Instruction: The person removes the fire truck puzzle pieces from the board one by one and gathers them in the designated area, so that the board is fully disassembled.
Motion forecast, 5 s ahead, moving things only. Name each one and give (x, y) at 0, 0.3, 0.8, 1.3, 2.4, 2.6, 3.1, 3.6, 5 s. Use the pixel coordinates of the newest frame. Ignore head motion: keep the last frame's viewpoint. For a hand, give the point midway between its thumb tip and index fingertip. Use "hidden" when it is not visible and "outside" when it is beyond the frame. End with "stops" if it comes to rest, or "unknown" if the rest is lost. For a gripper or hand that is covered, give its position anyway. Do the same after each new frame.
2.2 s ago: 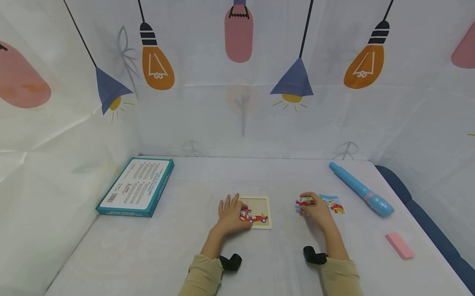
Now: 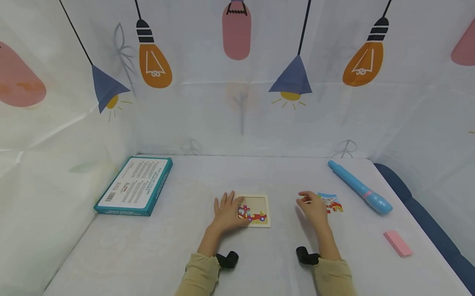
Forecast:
red and white puzzle piece, truck cab: (243, 210) (243, 210) (243, 210) (243, 210) (250, 204) (257, 202) (276, 200) (294, 201) hidden
right hand: (301, 200) (288, 200) (269, 202) (253, 205) (251, 206) (259, 203) (279, 202) (299, 204) (308, 205)

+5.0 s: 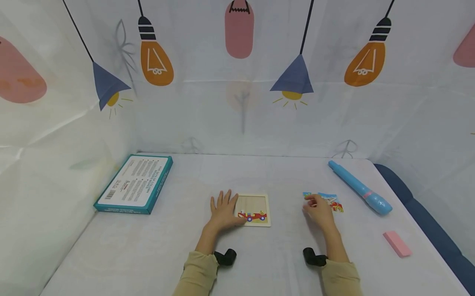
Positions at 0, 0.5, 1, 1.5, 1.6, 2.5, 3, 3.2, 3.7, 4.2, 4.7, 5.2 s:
red and yellow corner puzzle piece with wheel: (262, 217) (262, 217) (262, 217) (263, 217) (263, 217) (284, 207) (314, 210) (323, 213) (334, 216) (339, 218) stops
right hand: (308, 205) (292, 205) (276, 209) (264, 220) (263, 221) (288, 206) (319, 210) (328, 213) (342, 216) (346, 219) (338, 213) (312, 205)

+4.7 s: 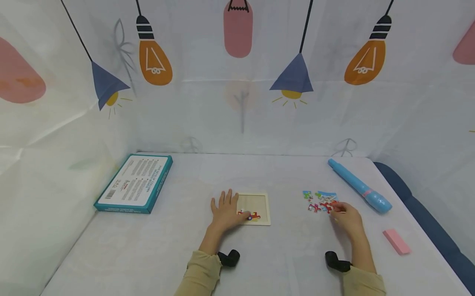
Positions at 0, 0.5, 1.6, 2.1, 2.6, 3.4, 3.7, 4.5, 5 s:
red and yellow edge puzzle piece with wheel: (252, 216) (252, 216) (252, 216) (251, 216) (252, 217) (282, 203) (297, 207) (323, 215) (323, 216)
right hand: (337, 212) (312, 204) (266, 210) (253, 224) (254, 222) (288, 206) (304, 210) (330, 217) (332, 218)

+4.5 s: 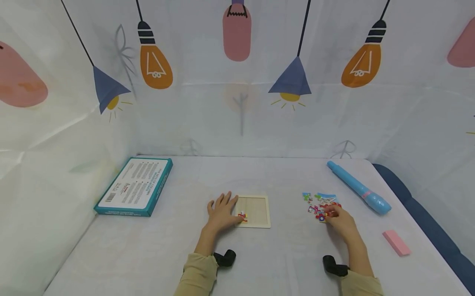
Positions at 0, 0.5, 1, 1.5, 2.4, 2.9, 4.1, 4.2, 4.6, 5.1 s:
red and yellow corner puzzle piece, truck bumper: (243, 217) (243, 217) (243, 217) (243, 217) (243, 217) (243, 217) (250, 215) (256, 213) (287, 213) (310, 219)
right hand: (330, 218) (332, 219) (320, 209) (301, 206) (271, 207) (251, 213) (252, 213) (258, 211) (290, 210) (313, 216)

